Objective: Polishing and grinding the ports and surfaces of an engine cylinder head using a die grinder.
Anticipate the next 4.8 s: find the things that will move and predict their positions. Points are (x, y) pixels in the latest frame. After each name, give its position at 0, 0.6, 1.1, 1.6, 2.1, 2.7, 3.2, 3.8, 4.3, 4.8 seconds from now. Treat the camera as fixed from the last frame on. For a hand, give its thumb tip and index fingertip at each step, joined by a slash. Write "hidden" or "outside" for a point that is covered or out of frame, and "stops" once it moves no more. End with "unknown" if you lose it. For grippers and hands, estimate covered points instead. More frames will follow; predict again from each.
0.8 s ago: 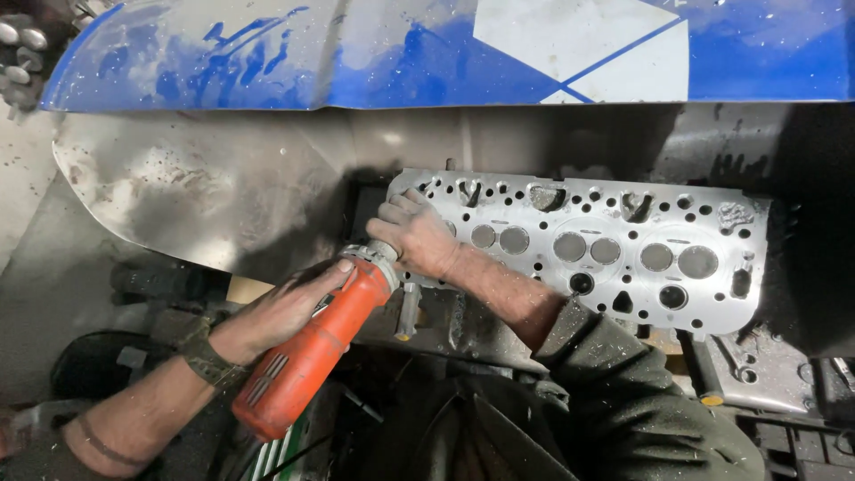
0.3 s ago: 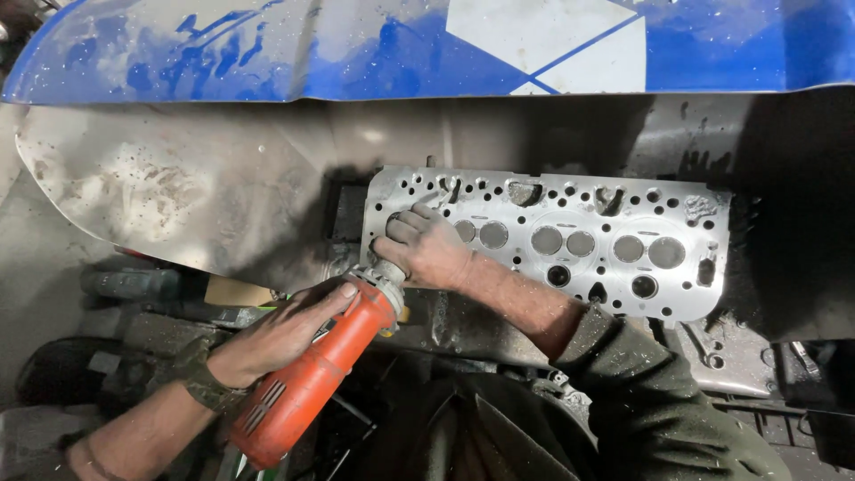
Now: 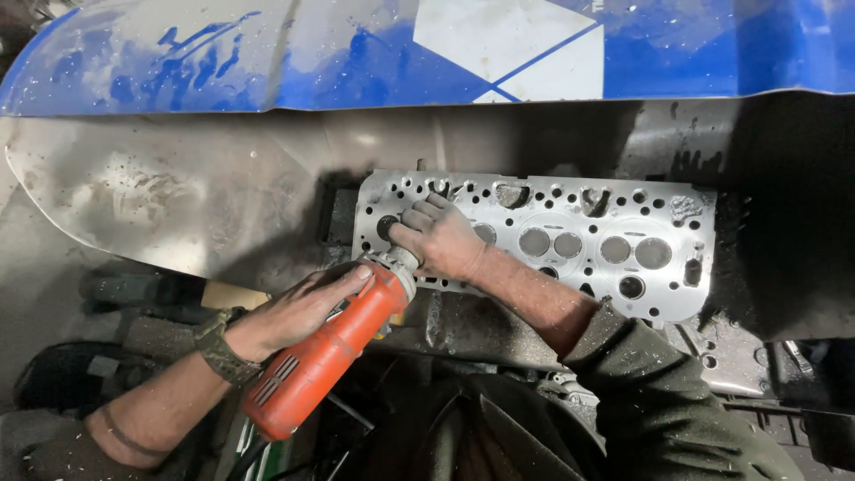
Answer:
orange die grinder: (342, 335) (348, 335) (386, 351) (409, 361) (441, 361) (498, 311) (704, 368) (717, 394) (705, 382) (711, 376)
left hand: (370, 276)/(374, 286) (377, 273)/(382, 291) (395, 283)/(419, 315) (419, 294)/(441, 304) (432, 298)/(464, 330) (465, 280)/(457, 243) (655, 300)/(682, 301) (676, 368)/(706, 308) (645, 375)/(645, 298) (645, 367)/(659, 286)
right hand: (392, 263)/(402, 233) (398, 271)/(399, 229) (410, 276)/(413, 243) (419, 279)/(413, 252) (440, 277)/(432, 259) (472, 238)/(474, 225) (464, 201)/(491, 201) (624, 259)/(642, 277) (636, 282)/(634, 284) (627, 268)/(625, 275)

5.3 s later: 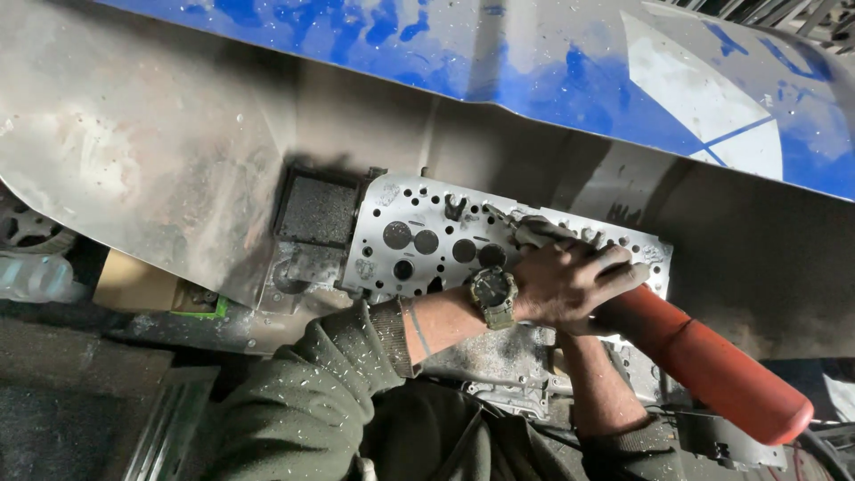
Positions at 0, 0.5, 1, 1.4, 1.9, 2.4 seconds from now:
orange die grinder: (661, 331) (619, 358) (584, 372) (545, 378) (509, 360) (419, 339)
left hand: (632, 306)/(623, 275) (589, 340)/(576, 302) (559, 334)/(573, 304) (532, 346)/(548, 315) (521, 318)/(536, 302) (472, 319)/(468, 277)
right hand: (572, 279)/(565, 285) (551, 280)/(542, 286) (544, 295)/(532, 295) (516, 254)/(501, 252) (494, 250)/(473, 236) (459, 249)/(469, 238)

